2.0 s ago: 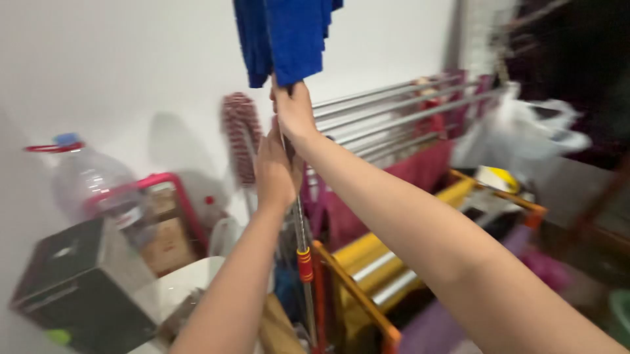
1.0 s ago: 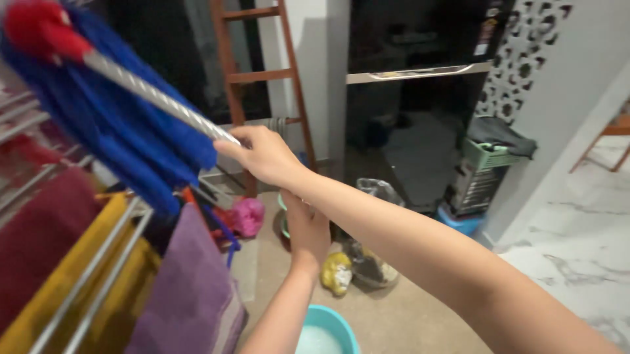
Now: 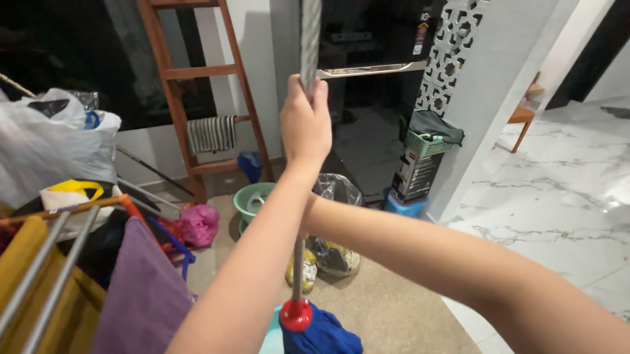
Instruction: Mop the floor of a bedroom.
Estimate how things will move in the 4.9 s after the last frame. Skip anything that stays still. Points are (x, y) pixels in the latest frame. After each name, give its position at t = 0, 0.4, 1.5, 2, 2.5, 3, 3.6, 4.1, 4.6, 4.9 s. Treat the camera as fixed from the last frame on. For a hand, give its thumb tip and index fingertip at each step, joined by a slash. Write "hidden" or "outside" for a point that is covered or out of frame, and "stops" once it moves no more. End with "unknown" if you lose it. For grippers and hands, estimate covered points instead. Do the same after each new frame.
mop with blue head and red-trimmed metal handle: (309, 69) (300, 107) (283, 258) (277, 297) (282, 273) (282, 252) (277, 311) (274, 287) (281, 208) (281, 245)
left hand: (328, 84)/(306, 78) (315, 107)/(311, 136) (304, 258)/(298, 249) (293, 301)/(288, 286) (299, 275)/(299, 271) (291, 250)/(284, 237) (294, 253)/(293, 246) (290, 284)/(287, 283) (299, 196)/(290, 212) (300, 234)/(303, 240)
right hand: (274, 220)/(265, 210) (348, 112)/(342, 117) (269, 199)/(268, 195) (266, 279)/(269, 271) (251, 237)/(265, 256) (248, 210)/(263, 230) (244, 220)/(264, 238) (243, 243)/(258, 264) unknown

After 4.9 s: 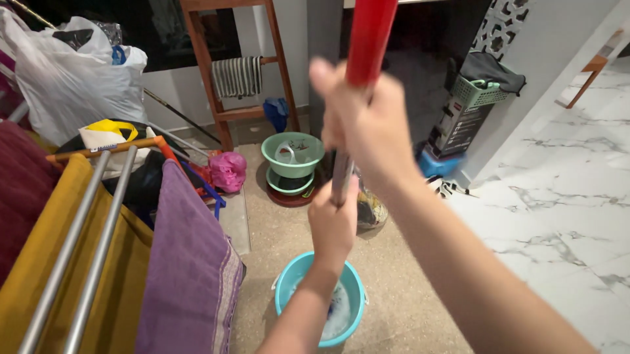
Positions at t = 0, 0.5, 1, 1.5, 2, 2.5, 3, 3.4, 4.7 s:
mop with blue head and red-trimmed metal handle: (341, 187) (324, 233) (330, 206) (336, 206) (333, 218) (336, 206) (284, 255) outside (345, 317)
left hand: (354, 178)/(355, 185) (336, 230)/(334, 230) (345, 193)/(345, 193) (350, 194)/(350, 197) (347, 212)/(348, 213) (339, 88)/(349, 113) (314, 113)/(301, 120) (336, 228)/(319, 209) (306, 333)/(323, 343)
right hand: (325, 69)/(336, 107) (305, 183)/(319, 202) (308, 118)/(324, 149) (309, 120)/(329, 154) (305, 156)/(328, 179) (352, 177)/(341, 166) (301, 270)/(297, 280) (296, 296)/(288, 293) (337, 298)/(336, 302)

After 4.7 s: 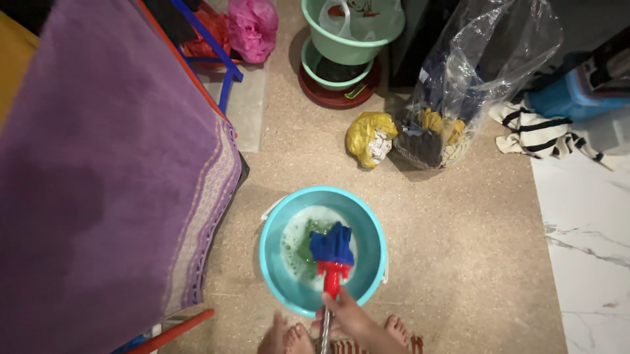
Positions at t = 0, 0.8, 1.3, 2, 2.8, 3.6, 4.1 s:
mop with blue head and red-trimmed metal handle: (327, 320) outside (323, 331) (337, 289) (325, 321) (322, 290) (327, 274)
left hand: (277, 304)/(297, 314) (300, 264)/(334, 254) (288, 292)/(349, 289) (352, 285)/(311, 273) (321, 287)/(345, 301) (336, 298)/(310, 280) (337, 293)/(316, 278)
right hand: (324, 292)/(324, 289) (353, 283)/(334, 299) (358, 253)/(342, 258) (316, 252)/(327, 241) (342, 269)/(335, 246) (310, 258)/(312, 243) (315, 256)/(314, 255)

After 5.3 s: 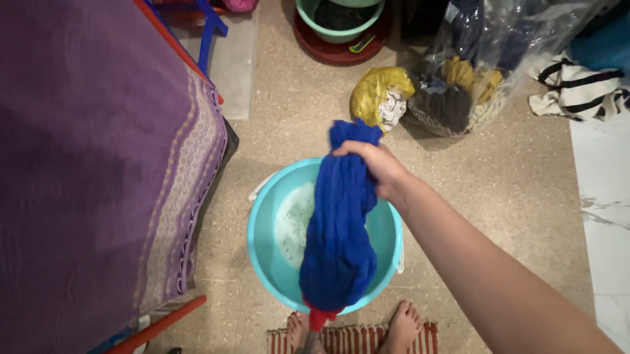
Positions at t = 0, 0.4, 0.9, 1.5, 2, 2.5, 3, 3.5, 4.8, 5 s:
mop with blue head and red-trimmed metal handle: (330, 270) (321, 298) (221, 331) outside hidden hidden hidden hidden hidden hidden
left hand: (294, 323)/(276, 313) (313, 306)/(304, 299) (293, 257)/(269, 262) unknown
right hand: (338, 155)/(332, 163) (372, 198)/(387, 184) (339, 255)/(305, 195) (284, 142)/(289, 122) (466, 116)/(459, 115) unknown

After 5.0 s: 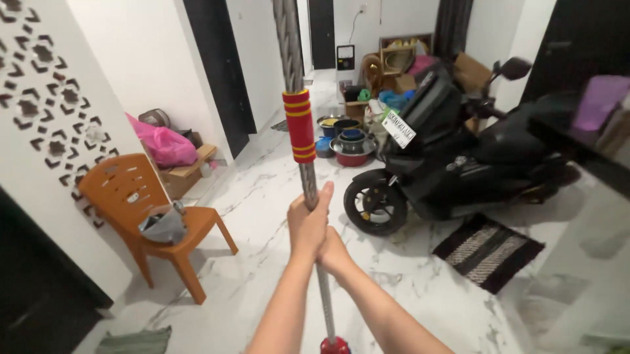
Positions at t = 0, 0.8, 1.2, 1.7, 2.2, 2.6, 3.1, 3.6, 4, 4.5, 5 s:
mop with blue head and red-trimmed metal handle: (308, 182) (281, 116) (278, 91) (277, 76) (275, 61) (281, 60) (285, 52) (295, 53) (296, 45) stops
left hand: (329, 185)/(325, 213) (290, 115)/(289, 126) (286, 92)/(284, 102) (282, 78)/(282, 85) (279, 62)/(278, 69) (283, 60)/(282, 66) (286, 51)/(285, 57) (295, 50)/(294, 55) (296, 45)/(296, 49) (300, 42)/(299, 46) (300, 41)/(299, 44)
right hand: (303, 242)/(304, 238) (274, 144)/(276, 145) (275, 117)/(278, 122) (274, 95)/(276, 97) (271, 79)/(273, 80) (275, 77)/(276, 77) (280, 67)/(281, 67) (290, 66)/(291, 66) (290, 56)/(292, 56) (296, 55)/(297, 56) (297, 54)/(299, 54)

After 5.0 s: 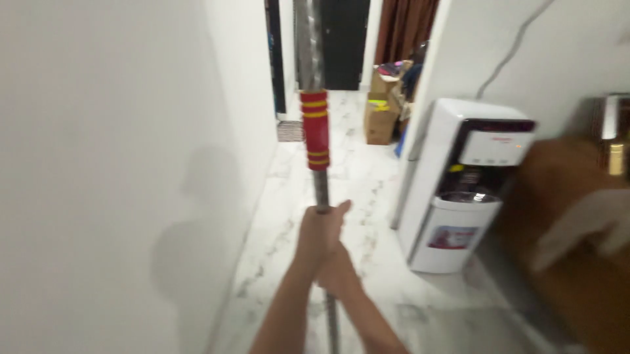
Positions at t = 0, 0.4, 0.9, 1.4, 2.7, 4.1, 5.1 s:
mop with blue head and red-trimmed metal handle: (321, 189) (321, 118) (317, 87) (344, 49) (320, 39) (258, 14) (221, 19)
left hand: (344, 199)/(334, 224) (334, 120)/(326, 135) (324, 88)/(320, 98) (347, 50)/(343, 61) (325, 38)/(322, 44) (260, 15)/(262, 18) (224, 19)/(224, 21)
right hand: (311, 256)/(316, 245) (304, 161)/(307, 162) (305, 115)/(307, 114) (329, 76)/(330, 72) (315, 51)/(315, 50) outside/(251, 2) outside/(219, 4)

